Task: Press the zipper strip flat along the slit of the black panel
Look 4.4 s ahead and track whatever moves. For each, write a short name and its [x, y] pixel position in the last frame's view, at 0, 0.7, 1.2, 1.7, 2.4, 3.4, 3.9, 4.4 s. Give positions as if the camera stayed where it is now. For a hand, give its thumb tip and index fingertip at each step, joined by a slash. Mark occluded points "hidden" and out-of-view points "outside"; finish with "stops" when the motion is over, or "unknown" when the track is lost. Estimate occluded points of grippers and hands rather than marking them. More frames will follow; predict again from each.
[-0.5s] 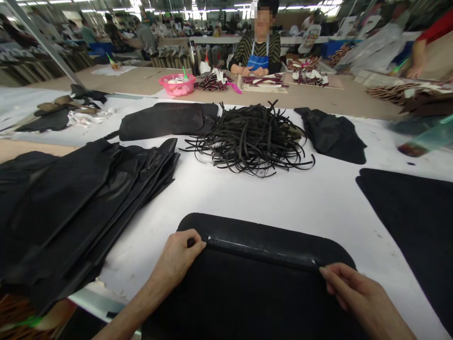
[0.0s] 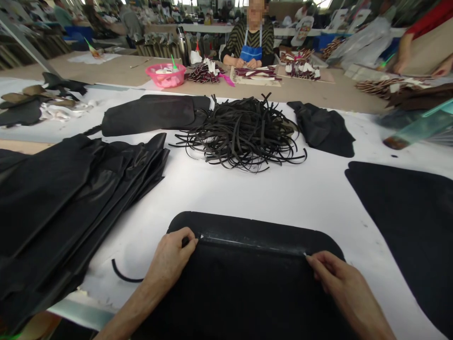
thin black strip: [252, 250] [246, 251] [241, 251] [244, 251] [253, 251] [249, 252] [254, 252] [254, 252]
thin black strip: [127, 279] [126, 275] hidden hidden [152, 250] [141, 244] [151, 251] [214, 280]
right hand: [307, 256]/[313, 273] [310, 257]/[320, 277] [316, 260]/[319, 274] [313, 260]/[320, 271] [311, 278]/[293, 258] [315, 295]/[292, 264] [313, 289]/[305, 275] [230, 289]/[233, 308]

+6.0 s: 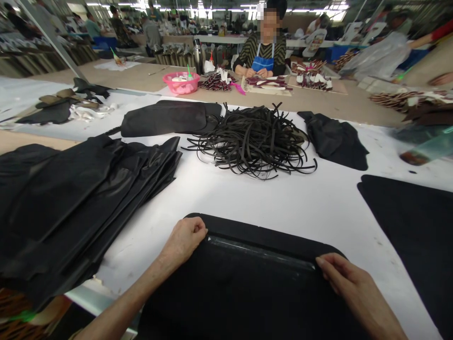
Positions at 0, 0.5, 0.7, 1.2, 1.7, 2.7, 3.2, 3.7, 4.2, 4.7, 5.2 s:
black panel with slit: [255, 288] [255, 288] [255, 288] [255, 288] [255, 288] [255, 288] [255, 288] [255, 288] [255, 288] [249, 288] [270, 303]
left hand: [204, 230]/[203, 237] [204, 231]/[202, 238] [204, 229]/[202, 234] [201, 243]/[219, 234] unknown
right hand: [317, 257]/[319, 269] [318, 256]/[322, 272] [320, 257]/[325, 274] [322, 260]/[324, 273] [323, 263]/[324, 272] [270, 267]/[257, 245] [301, 279]/[279, 254] [333, 287]/[308, 259] [290, 248]/[282, 243] [274, 238]/[278, 241] [317, 244]/[303, 246]

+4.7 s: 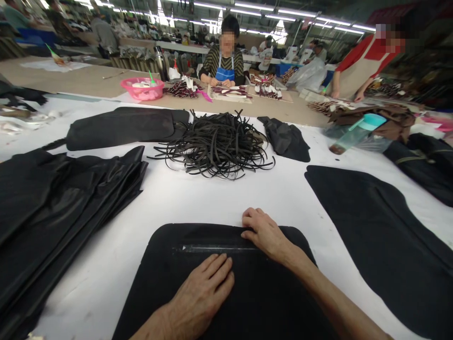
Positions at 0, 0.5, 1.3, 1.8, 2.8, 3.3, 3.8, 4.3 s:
black panel with slit: [226, 285] [239, 291] [228, 292] [226, 294] [228, 293] [228, 293] [228, 295] [233, 292]
left hand: [219, 292]/[237, 278] [241, 269]/[255, 252] [240, 265]/[245, 272] [181, 263]/[193, 262] [212, 259]/[220, 260] [216, 269]/[224, 266] [214, 274]/[230, 260] [187, 272]/[206, 264]
right hand: [245, 231]/[247, 233] [269, 227]/[262, 232] [271, 265]/[262, 264] [270, 258]/[263, 266] [235, 260]/[230, 262] [234, 265]/[228, 263] [249, 271]/[240, 262] [291, 277]/[276, 263]

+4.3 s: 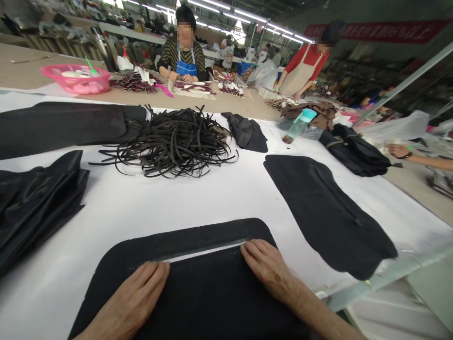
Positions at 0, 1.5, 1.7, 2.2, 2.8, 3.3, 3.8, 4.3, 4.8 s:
black panel with slit: [202, 288] [188, 292] [189, 290] [191, 290] [192, 293] [193, 296] [195, 290] stops
left hand: [145, 286]/[170, 270] [122, 292]/[141, 277] [115, 293]/[133, 278] [107, 296]/[134, 275] [107, 299]/[146, 269] [109, 297]/[140, 266] [138, 278]/[156, 273] [128, 268]/[147, 263] [142, 261]/[148, 266]
right hand: [251, 257]/[239, 249] [175, 277]/[155, 269] [173, 276]/[152, 268] [165, 281]/[136, 268] [211, 274]/[194, 259] [216, 271]/[202, 255] [206, 264]/[199, 269] [167, 261]/[159, 264] [165, 255]/[163, 260]

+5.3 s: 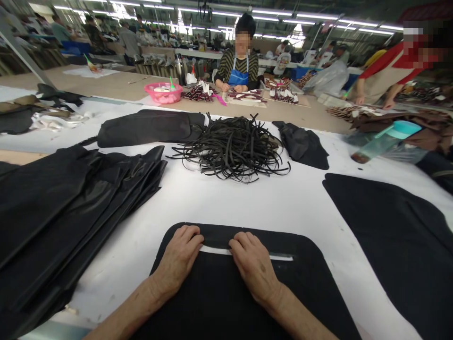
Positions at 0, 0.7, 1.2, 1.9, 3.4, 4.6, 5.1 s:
black panel with slit: [242, 288] [240, 286] [241, 287] [239, 287] [236, 284] [236, 282] [238, 278]
left hand: [198, 241]/[205, 244] [199, 239]/[204, 245] [200, 238]/[202, 244] [215, 251]/[234, 244] [214, 263]/[229, 246] [245, 263]/[255, 248] [243, 263]/[256, 246]
right hand: [234, 249]/[230, 251] [245, 245]/[242, 252] [245, 242]/[242, 248] [245, 242]/[244, 245] [270, 246]/[270, 252] [273, 245]/[271, 248] [275, 249]/[276, 245]

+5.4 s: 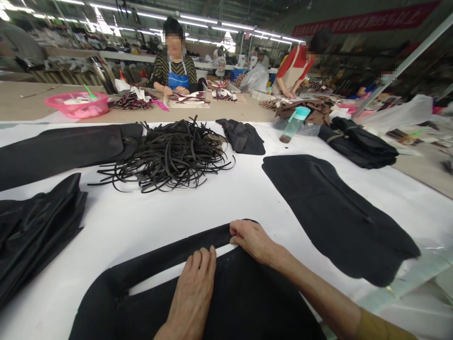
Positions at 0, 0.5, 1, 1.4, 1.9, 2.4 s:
black panel with slit: [190, 296] [189, 295] [191, 300] [194, 301] [191, 308] [178, 317]
left hand: [198, 273]/[213, 248] [209, 259]/[230, 242] [185, 275]/[200, 253] [216, 284]/[225, 259] [215, 308]/[214, 292] [147, 324]/[149, 301]
right hand: [234, 241]/[235, 239] [236, 240]/[239, 237] [243, 238]/[243, 237] [236, 242]/[241, 243] [246, 236]/[249, 244] [141, 277]/[143, 281]

